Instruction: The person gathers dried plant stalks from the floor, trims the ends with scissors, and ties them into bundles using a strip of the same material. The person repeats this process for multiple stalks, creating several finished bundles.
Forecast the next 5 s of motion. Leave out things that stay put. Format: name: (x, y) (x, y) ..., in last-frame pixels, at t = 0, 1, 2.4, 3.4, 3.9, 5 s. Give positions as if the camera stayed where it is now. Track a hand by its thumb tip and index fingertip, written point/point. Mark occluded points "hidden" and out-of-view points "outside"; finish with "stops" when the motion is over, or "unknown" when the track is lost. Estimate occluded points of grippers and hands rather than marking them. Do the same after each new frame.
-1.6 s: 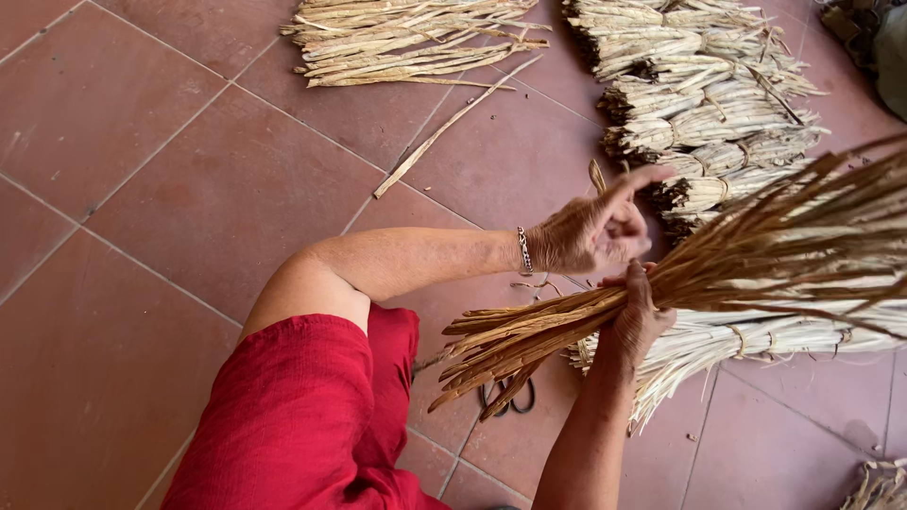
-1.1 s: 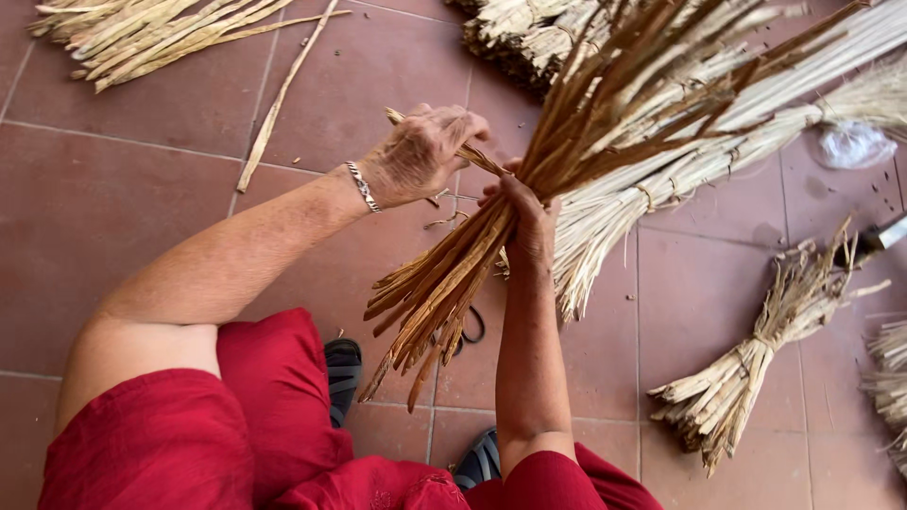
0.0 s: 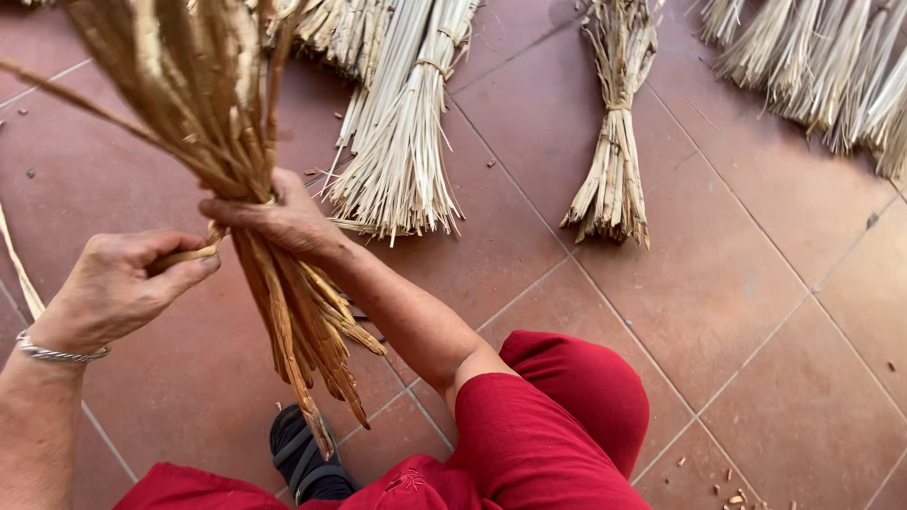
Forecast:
brown dried stalk bundle: (248, 191) (261, 178) (262, 147) (249, 151) (256, 149) (207, 138)
tan tying strip: (206, 246) (252, 191) (205, 134) (175, 158) (216, 160) (193, 149)
left hand: (206, 264)/(207, 252) (255, 192)/(258, 210) (209, 148)/(212, 140) (218, 161)/(217, 141) (239, 185)/(236, 171) (212, 152)/(195, 149)
right hand: (209, 209)/(201, 179) (249, 163)/(210, 135) (268, 134)/(246, 117) (268, 125)/(247, 131) (256, 135)/(254, 133) (234, 149)/(237, 131)

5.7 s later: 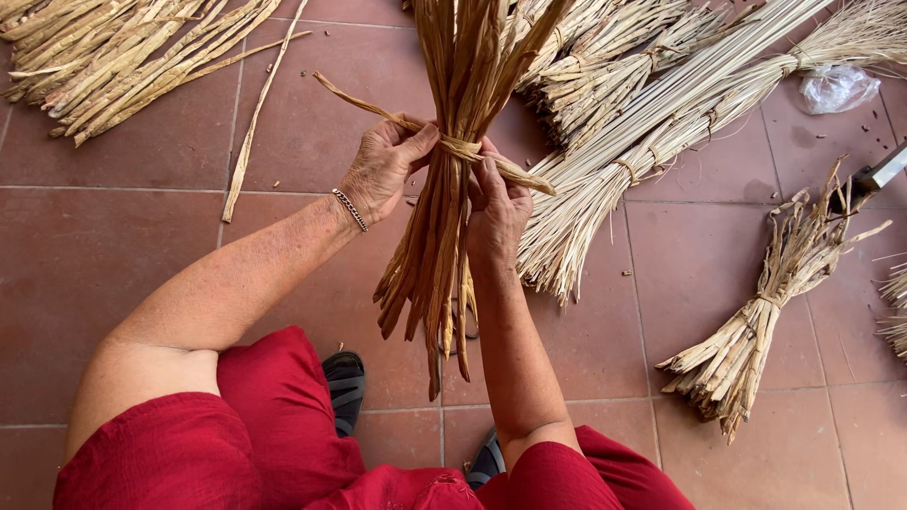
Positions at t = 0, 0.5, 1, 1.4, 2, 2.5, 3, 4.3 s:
brown dried stalk bundle: (456, 147) (441, 148) (449, 165) (428, 148) (441, 172) (443, 163) (432, 155) (450, 156)
tan tying strip: (453, 146) (448, 153) (456, 179) (469, 166) (441, 176) (443, 170) (456, 159) (452, 156)
left hand: (433, 129)/(435, 133) (421, 121)/(407, 105) (436, 180)/(444, 163) (432, 148)/(438, 133) (423, 139)/(447, 135) (423, 151)/(442, 128) (434, 153)/(442, 122) (441, 140)/(445, 123)
right hand: (493, 161)/(489, 150) (487, 168)/(480, 153) (483, 166)/(488, 153) (481, 167)/(487, 148) (470, 172)/(480, 150) (478, 165)/(474, 163) (462, 169)/(469, 154) (427, 178)/(472, 136)

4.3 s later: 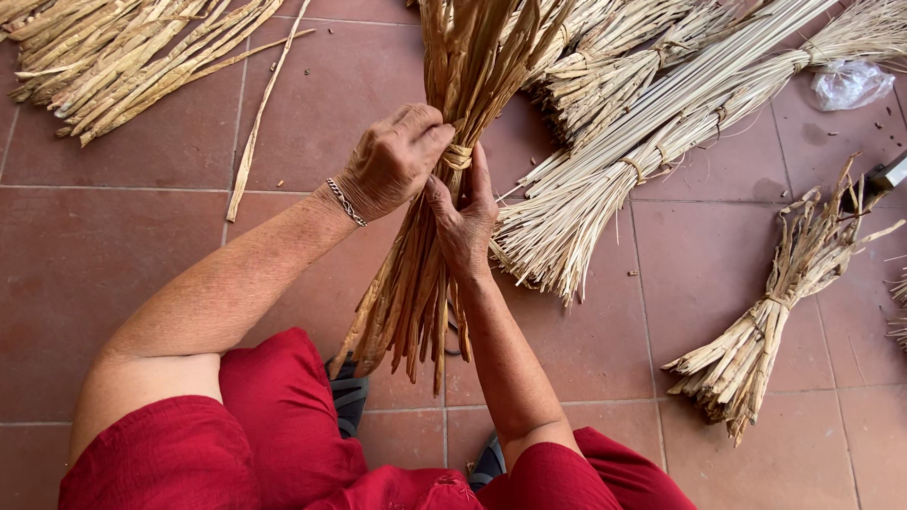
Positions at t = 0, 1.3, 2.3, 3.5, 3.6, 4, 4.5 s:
brown dried stalk bundle: (453, 156) (440, 169) (457, 173) (448, 103) (450, 91) (452, 78) (521, 192)
tan tying strip: (456, 156) (444, 170) hidden (448, 25) (451, 22) (453, 31) (494, 199)
left hand: (445, 140)/(448, 123) (428, 150)/(432, 154) (456, 174)/(449, 174) (453, 136)/(443, 116) (453, 136)/(442, 118) (452, 137)/(443, 119) (421, 239)/(435, 218)
right hand: (431, 177)/(476, 135) (424, 190)/(465, 143) (478, 180)/(478, 174) (461, 200)/(467, 207) (459, 203)/(464, 207) (449, 208)/(460, 206) (608, 177)/(592, 160)

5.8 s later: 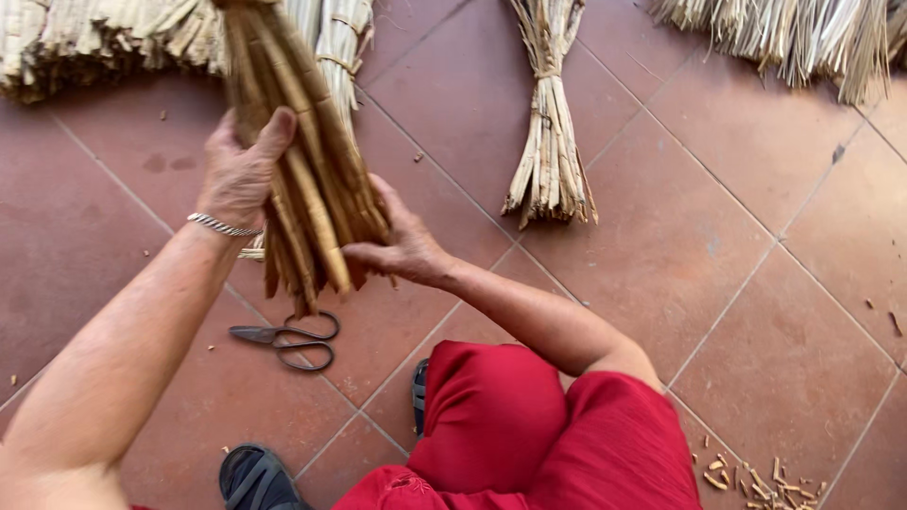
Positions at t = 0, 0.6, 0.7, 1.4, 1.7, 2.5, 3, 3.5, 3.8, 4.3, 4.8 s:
brown dried stalk bundle: (283, 113) (473, 108) (514, 68) stops
tan tying strip: hidden (480, 54) (494, 41) stops
tied bundle of thin white strips: (340, 50) (340, 50) (340, 50) (334, 55) (407, 44) (436, 66) (443, 77) (447, 81) (449, 87) (449, 85) (467, 104)
bunch of long pale strips: (300, 28) (300, 28) (300, 28) (300, 28) (300, 28) (278, 3) outside outside outside (259, 5) (98, 24)
left hand: (283, 116)/(275, 93) (334, 233)/(330, 202) (317, 232)/(312, 206) (375, 220)/(371, 198) (437, 234)/(429, 216) (342, 133)/(275, 99) (325, 143)/(292, 125) (314, 141)/(286, 124) (309, 149)/(299, 144) (302, 149)/(286, 146) (186, 244)/(157, 230)
right hand: (341, 252)/(356, 163) (474, 181)/(503, 149) (478, 183)/(507, 147) (369, 150)/(389, 147) (426, 164)/(435, 158) (456, 200)/(475, 186) (455, 203)/(477, 186) (451, 201)/(472, 185) (451, 204)/(474, 188) (445, 192)/(472, 175) (287, 2)/(300, 20)

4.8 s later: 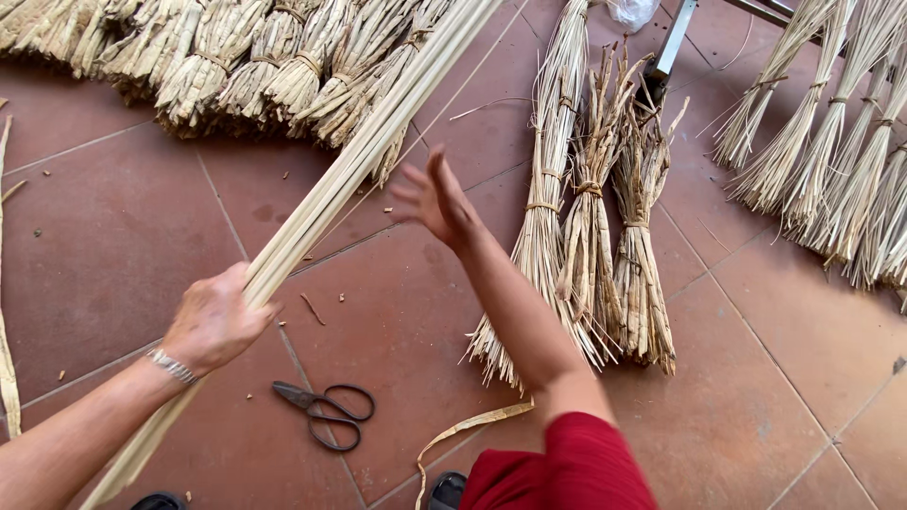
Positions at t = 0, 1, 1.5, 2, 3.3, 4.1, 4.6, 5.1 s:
bunch of long pale strips: (340, 177) (237, 258) (160, 221) (402, 487) outside outside outside outside
left hand: (276, 306)/(256, 287) (119, 453)/(105, 409) (119, 399)/(118, 353) (174, 372)/(189, 329) (276, 416)/(320, 402) (284, 476)/(321, 463) (339, 446)/(338, 428) (404, 469)/(402, 443)
right hand: (444, 148)/(433, 144) (281, 164)/(297, 157) (84, 221)/(78, 232) outside outside outside outside outside

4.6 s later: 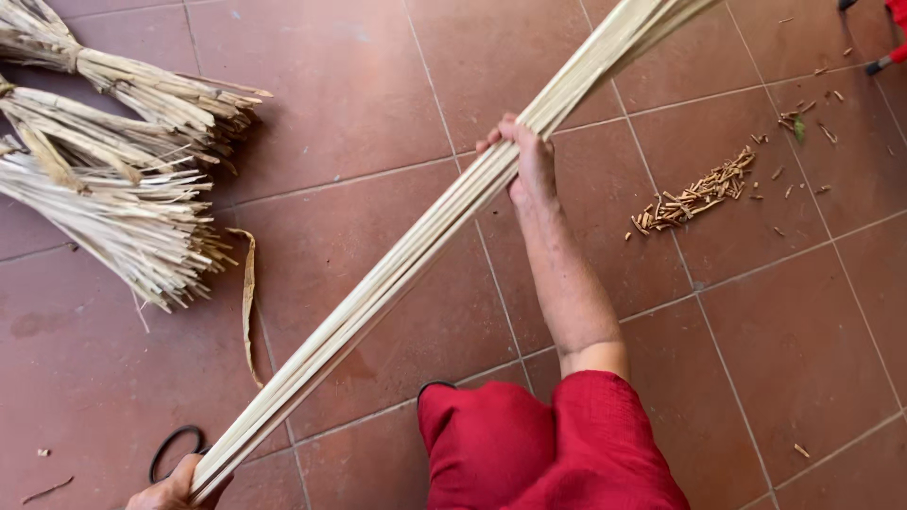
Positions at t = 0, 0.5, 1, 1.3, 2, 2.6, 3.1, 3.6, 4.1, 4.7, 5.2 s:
bunch of long pale strips: (461, 198) (397, 156) (433, 143) (415, 181) (394, 194) (400, 163) (443, 155) (469, 168) (455, 170) (465, 184) (467, 178)
left hand: (227, 459)/(205, 459) (263, 394)/(242, 392) (377, 293)/(350, 270) (361, 279)/(354, 269) (185, 383)/(244, 345) (300, 280)/(317, 272) (383, 282)/(380, 293) (367, 269)/(371, 281) (340, 271)/(335, 280) (455, 342)/(427, 295) (397, 278)/(399, 289)
right hand: (505, 128)/(504, 116) (481, 8)/(464, 11) (389, 232)/(372, 240) (375, 230)/(366, 232) (376, 208)/(368, 209) (367, 208)/(345, 215) (384, 236)/(383, 241) (455, 236)/(447, 233) (469, 230)/(456, 225) (477, 240)/(468, 238) (484, 218)/(491, 225)

